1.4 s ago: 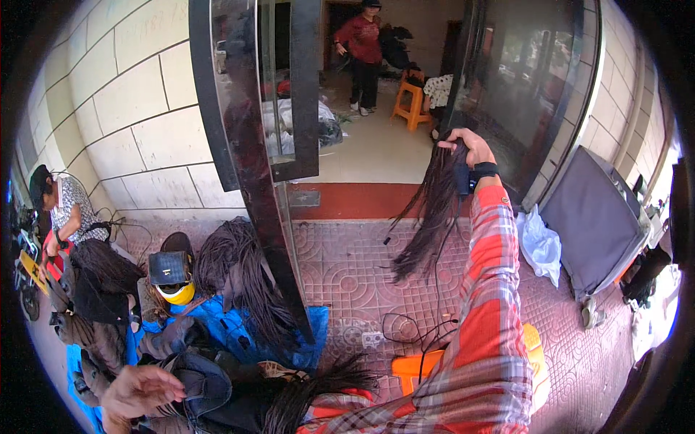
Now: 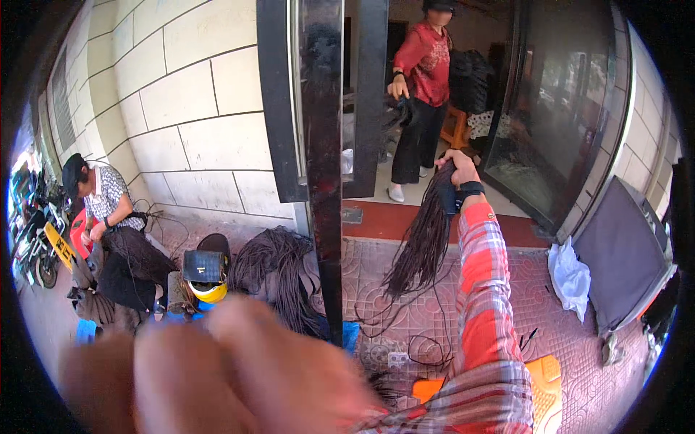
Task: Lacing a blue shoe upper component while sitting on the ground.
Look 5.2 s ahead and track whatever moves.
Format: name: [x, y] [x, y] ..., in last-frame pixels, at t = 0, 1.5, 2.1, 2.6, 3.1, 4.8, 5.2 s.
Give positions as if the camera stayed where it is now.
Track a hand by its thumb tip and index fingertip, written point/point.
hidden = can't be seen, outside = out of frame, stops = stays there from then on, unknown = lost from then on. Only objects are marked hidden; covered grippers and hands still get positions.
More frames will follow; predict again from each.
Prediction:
bundle of dark brown shoelaces: [430, 222] [426, 159] [405, 115] [408, 161] hidden hidden hidden
dark brown shoelace: hidden hidden hidden hidden [226, 433] outside outside
left hand: [86, 335]/[118, 357] [154, 432]/[157, 414] outside/[165, 421] outside outside unknown
right hand: [444, 165]/[443, 159] [425, 124]/[421, 125] [372, 115]/[379, 119] [390, 143]/[400, 143] [281, 380]/[273, 379] outside outside

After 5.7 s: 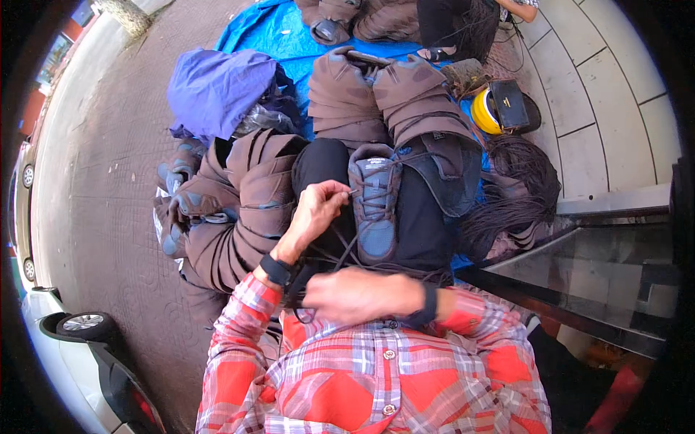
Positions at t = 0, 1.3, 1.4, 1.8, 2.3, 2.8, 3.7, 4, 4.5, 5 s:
blue and grey shoe upper: [376, 203] [376, 199] [376, 200] [374, 193] [374, 188] [375, 220] [375, 204] [375, 204] [375, 204] [374, 194]
dark brown shoelace: [350, 247] [360, 209] [359, 209] [360, 215] [361, 212] [361, 214] [420, 179] [446, 188] [384, 201] [390, 211]
left hand: [345, 194]/[349, 194] [358, 216]/[351, 221] [357, 216]/[350, 221] [353, 214]/[349, 215] [360, 221]/[354, 216] [358, 227]/[355, 221] [345, 216]/[346, 219] [339, 214]/[351, 196] [357, 215]/[361, 212] [385, 220]/[385, 202]
right hand: [324, 306]/[320, 299] [368, 208]/[363, 208] [367, 207]/[363, 209] [369, 208]/[368, 211] [370, 215]/[372, 207] [364, 213]/[364, 216] [519, 136]/[514, 126] [603, 154]/[597, 147] [404, 196]/[405, 190] [402, 206]/[401, 204]

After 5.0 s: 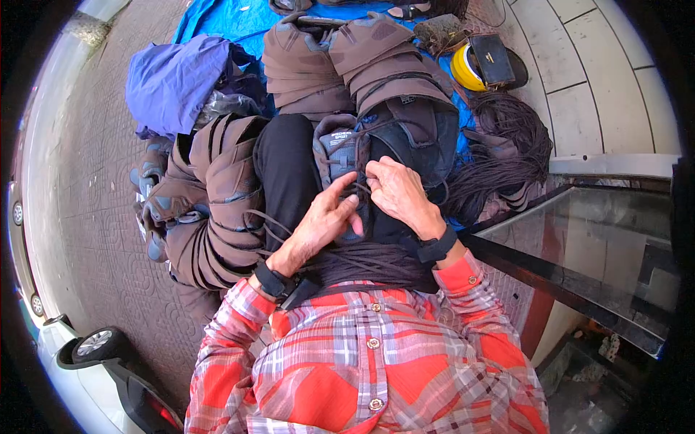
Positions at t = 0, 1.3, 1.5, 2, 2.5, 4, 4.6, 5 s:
blue and grey shoe upper: [343, 168] [349, 182] [346, 183] [337, 168] stops
dark brown shoelace: [362, 187] [336, 166] [333, 172] [300, 163] [289, 168] [259, 195] [277, 226] [297, 227]
left hand: [357, 197]/[357, 176] [293, 162]/[293, 152] [303, 184]/[304, 176] [184, 159]/[190, 146] [121, 151]/[124, 137] [186, 199]/[184, 193] [234, 128]/[243, 123] [303, 163]/[304, 164]
right hand: [375, 179]/[375, 176] [368, 197]/[379, 191] [369, 188]/[378, 184] [398, 227]/[397, 210] [328, 180]/[327, 171] [315, 203]/[324, 198] [303, 256]/[303, 248] [314, 242]/[318, 238]

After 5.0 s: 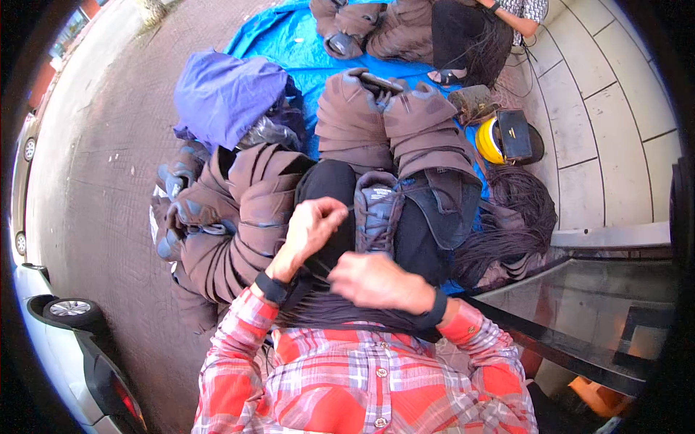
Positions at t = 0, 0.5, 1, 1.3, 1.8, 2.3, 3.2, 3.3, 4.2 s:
dark brown shoelace: [326, 266] [361, 237] [362, 241] [370, 227] [366, 228] [368, 209] [453, 177] [461, 177] [357, 198]
left hand: [343, 211]/[342, 212] [355, 226]/[352, 224] [359, 232]/[351, 236] [357, 231]/[353, 232] [360, 237]/[356, 236] [328, 233]/[339, 237] [384, 207]/[389, 198] [411, 210]/[416, 210] [369, 217]/[366, 213]
right hand: [340, 282]/[344, 280] [377, 226]/[374, 218] [373, 235]/[365, 223] [374, 218]/[366, 218] [366, 224]/[369, 227] [414, 158]/[413, 147] [555, 133]/[541, 118] [550, 134]/[533, 116] [397, 221]/[395, 216]

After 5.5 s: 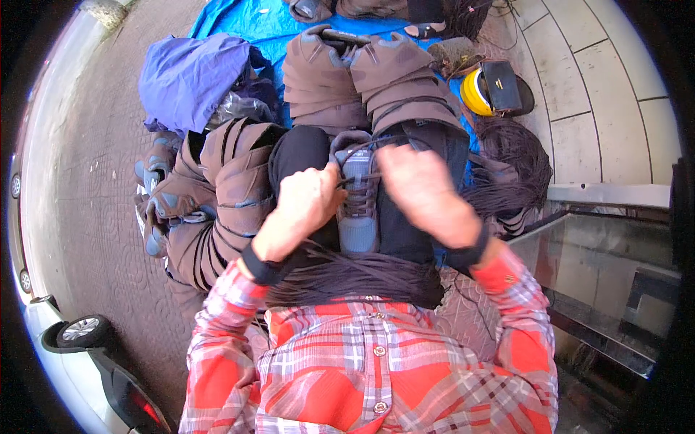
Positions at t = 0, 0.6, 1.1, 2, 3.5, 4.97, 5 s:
dark brown shoelace: [362, 178] [376, 182] [442, 180] [369, 182] [376, 170] [369, 125] [370, 124]
left hand: [335, 190]/[329, 177] [336, 187]/[344, 170] [398, 186]/[391, 177] [361, 173]/[362, 171] [371, 170]/[372, 170] [361, 155]/[359, 144] [365, 160]/[364, 150]
right hand: [399, 173]/[388, 152] [407, 179]/[414, 176] [503, 186]/[509, 181] [384, 181]/[384, 174] [387, 179]/[385, 161] [354, 90]/[359, 114] [358, 85]/[361, 109]

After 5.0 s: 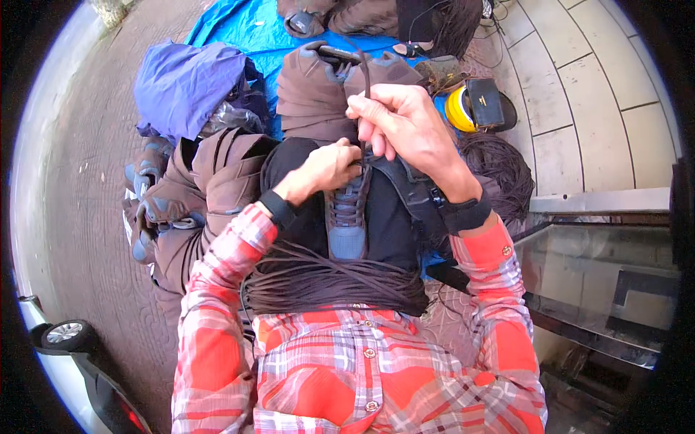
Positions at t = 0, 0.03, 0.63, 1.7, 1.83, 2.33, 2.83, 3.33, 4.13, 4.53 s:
dark brown shoelace: [364, 136] [364, 134] [363, 151] [358, 137] [361, 137] [345, 135] [385, 148] [363, 148] [363, 159] [363, 156]
left hand: [352, 166]/[350, 156] [355, 172]/[354, 162] [353, 184]/[351, 177] [347, 114]/[351, 107] [355, 123]/[358, 117] [342, 151]/[368, 144] [361, 159]/[369, 160] [352, 154]/[360, 152] [356, 156]/[359, 164] [361, 162]/[361, 165]
right hand: [352, 103]/[354, 125] [355, 99]/[356, 121] [324, 102]/[341, 121] [351, 97]/[346, 90] [354, 102]/[346, 94] [325, 87]/[326, 74] [416, 114]/[419, 90] [373, 154]/[357, 141] [370, 162]/[367, 157] [374, 156]/[373, 148]

